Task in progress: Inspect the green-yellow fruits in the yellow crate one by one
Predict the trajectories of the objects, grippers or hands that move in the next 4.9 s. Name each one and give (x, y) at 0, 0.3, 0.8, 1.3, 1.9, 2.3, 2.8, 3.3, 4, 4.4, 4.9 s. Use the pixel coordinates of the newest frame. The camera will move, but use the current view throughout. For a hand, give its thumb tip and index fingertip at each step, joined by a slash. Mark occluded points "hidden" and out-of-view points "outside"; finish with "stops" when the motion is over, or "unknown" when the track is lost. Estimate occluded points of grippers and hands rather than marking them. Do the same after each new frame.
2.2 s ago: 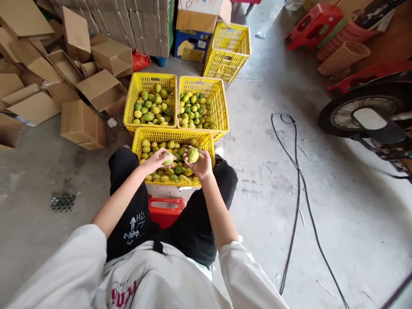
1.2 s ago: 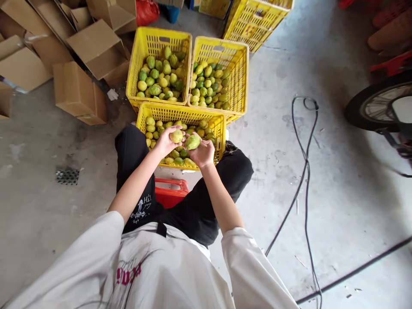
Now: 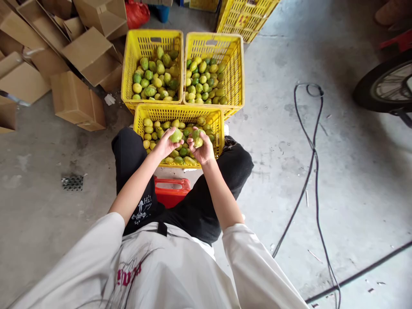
yellow-green lemon: (176, 136) (177, 141) (177, 132) (177, 142) (178, 143) (177, 144) (173, 147) (172, 155) (169, 185) (160, 170) (157, 173)
large green lemon: (198, 138) (190, 140) (196, 136) (190, 143) (190, 144) (187, 143) (185, 146) (188, 161) (188, 176) (188, 166) (189, 173)
left hand: (177, 125)/(177, 131) (180, 132)/(182, 135) (176, 126)/(178, 128) (184, 133)/(182, 137) (180, 137)/(181, 136) (185, 138)/(177, 138) (179, 139)/(176, 140) (182, 151)/(174, 150) (174, 175)/(170, 176) (159, 169)/(161, 166) (161, 165)/(158, 165)
right hand: (196, 128)/(194, 128) (185, 135)/(189, 133) (200, 129)/(195, 128) (188, 132)/(187, 135) (185, 135)/(188, 136) (182, 138)/(187, 136) (183, 141)/(188, 140) (188, 154)/(190, 152) (188, 162)/(185, 165) (192, 164)/(187, 159) (188, 164)/(188, 162)

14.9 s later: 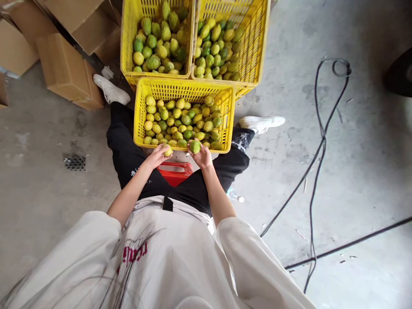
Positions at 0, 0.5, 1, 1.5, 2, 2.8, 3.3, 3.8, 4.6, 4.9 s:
yellow-green lemon: (167, 151) (167, 152) (163, 149) (162, 147) (159, 147) (164, 146) (161, 149) (165, 149) (167, 149) (165, 154)
large green lemon: (194, 147) (197, 149) (195, 151) (196, 150) (196, 148) (195, 147) (193, 148) (190, 145) (190, 142) (186, 144)
left hand: (169, 148)/(166, 146) (168, 147)/(168, 146) (166, 142)/(163, 143) (158, 143)/(162, 141) (160, 138)/(159, 142) (163, 141)/(162, 141) (163, 143)/(161, 142) (168, 143)/(163, 144) (167, 144)/(166, 144) (169, 147)/(167, 148)
right hand: (199, 142)/(197, 139) (198, 141)/(197, 140) (196, 145)/(196, 141) (196, 144)/(197, 141) (197, 143)/(197, 142) (199, 145)/(197, 139) (195, 143)/(196, 140) (195, 143)/(195, 136) (190, 137)/(192, 136) (191, 141)/(188, 137)

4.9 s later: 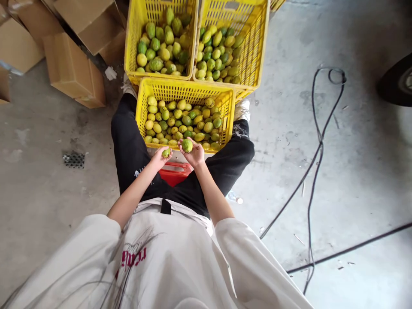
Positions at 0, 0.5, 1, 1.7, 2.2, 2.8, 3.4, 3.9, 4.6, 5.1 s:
yellow-green lemon: (166, 154) (171, 151) (168, 151) (168, 152) (168, 151) (170, 156) (169, 160) (173, 143) hidden hidden
large green lemon: (187, 145) (192, 146) (184, 147) (189, 143) (191, 146) (192, 145) (171, 33) hidden hidden hidden
left hand: (170, 147)/(168, 148) (167, 145)/(171, 144) (172, 145)/(169, 145) (173, 145)/(168, 146) (167, 145)/(168, 144) (173, 152)/(170, 151) (173, 150)/(173, 152) (183, 141)/(175, 139) (177, 146)/(175, 143) (166, 136)/(166, 126)
right hand: (192, 142)/(189, 138) (192, 141)/(193, 139) (188, 142)/(186, 138) (193, 144)/(192, 134) (192, 142)/(193, 139) (191, 136)/(189, 141) (166, 66)/(180, 36) (179, 149)/(182, 146) (184, 145)/(184, 147) (182, 143)/(181, 144)

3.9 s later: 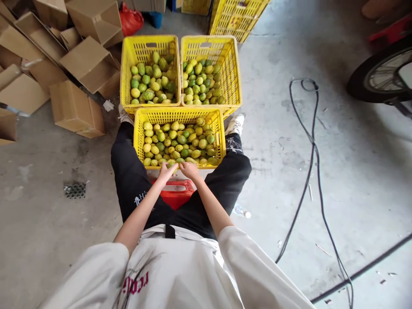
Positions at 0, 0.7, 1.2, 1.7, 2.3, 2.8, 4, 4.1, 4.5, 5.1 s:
small yellow lemon: hidden hidden hidden hidden hidden hidden (173, 164) (177, 161) (186, 166) (188, 164)
left hand: (180, 161)/(172, 160) (175, 165)/(172, 163) (163, 156)/(163, 147) (163, 151)/(164, 143) (164, 156)/(162, 150) (165, 153)/(162, 148) (165, 152)/(161, 152) (160, 150)/(162, 152) (156, 152)/(161, 151) (157, 152)/(159, 154)
right hand: (177, 168)/(180, 164) (182, 163)/(182, 165) (180, 161)/(179, 162) (179, 160)/(177, 161) (179, 159)/(177, 160) (179, 161)/(176, 161) (168, 167)/(173, 162) (171, 164)/(179, 160) (180, 163)/(188, 161) (184, 161)/(186, 158)

